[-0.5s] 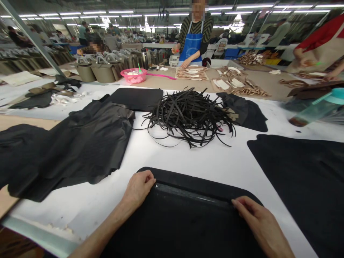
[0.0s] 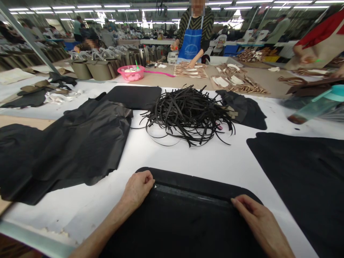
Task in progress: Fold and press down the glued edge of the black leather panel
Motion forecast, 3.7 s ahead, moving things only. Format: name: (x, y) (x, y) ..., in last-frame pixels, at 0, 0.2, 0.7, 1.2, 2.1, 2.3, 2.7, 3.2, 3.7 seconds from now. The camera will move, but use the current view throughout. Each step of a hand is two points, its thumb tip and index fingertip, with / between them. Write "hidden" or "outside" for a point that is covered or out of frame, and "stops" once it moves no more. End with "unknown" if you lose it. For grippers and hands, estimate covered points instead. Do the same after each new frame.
black leather panel with glued edge: (188, 219) (188, 220) (192, 224) (194, 224) (195, 221) (195, 221) (190, 218) (189, 213) (190, 220)
left hand: (152, 180)/(151, 186) (151, 180)/(151, 185) (152, 188)/(161, 185) (151, 197)/(174, 187) (152, 196)/(172, 188) (151, 194)/(171, 185) (145, 193)/(163, 181) (174, 201)/(190, 193) (172, 199)/(188, 190)
right hand: (232, 199)/(235, 211) (232, 198)/(236, 212) (238, 198)/(240, 211) (238, 198)/(243, 211) (239, 201)/(244, 206) (239, 200)/(243, 205) (249, 203)/(242, 203) (202, 206)/(197, 192) (219, 210)/(208, 194)

